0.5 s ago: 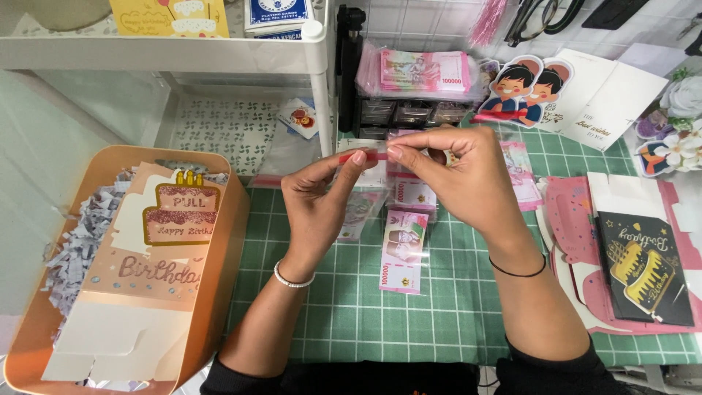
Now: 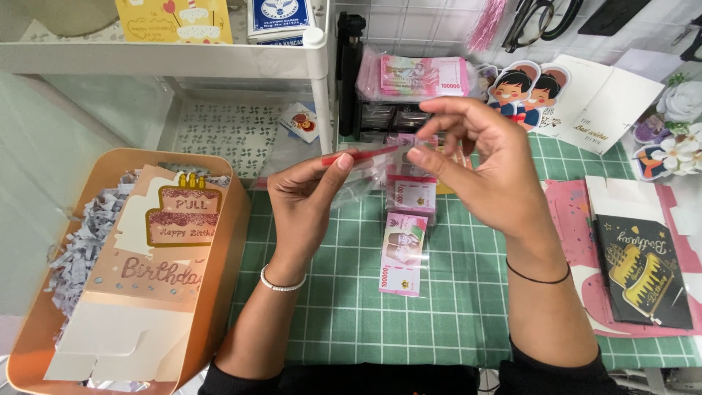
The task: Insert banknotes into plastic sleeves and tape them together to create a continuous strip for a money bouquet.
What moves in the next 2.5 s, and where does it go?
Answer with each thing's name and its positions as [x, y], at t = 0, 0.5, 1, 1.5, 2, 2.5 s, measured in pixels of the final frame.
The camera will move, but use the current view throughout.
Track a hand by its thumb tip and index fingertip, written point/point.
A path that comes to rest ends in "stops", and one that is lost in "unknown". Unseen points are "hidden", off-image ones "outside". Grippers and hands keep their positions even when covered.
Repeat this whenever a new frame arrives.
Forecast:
clear plastic sleeve with red adhesive strip: [360, 173] [369, 189] [404, 216] [459, 349] hidden hidden
strip of sleeved pink banknotes: [404, 252] [404, 252] [404, 252] [408, 251] [419, 288] [417, 275]
left hand: [348, 161]/[353, 154] [363, 173]/[368, 166] [388, 197]/[396, 198] [400, 243]/[385, 227] [394, 241]/[392, 237] [393, 230]/[393, 226]
right hand: [410, 157]/[419, 110] [382, 166]/[391, 132] [421, 203]/[425, 163] [486, 343]/[493, 307] [438, 263]/[438, 238] [433, 257]/[437, 246]

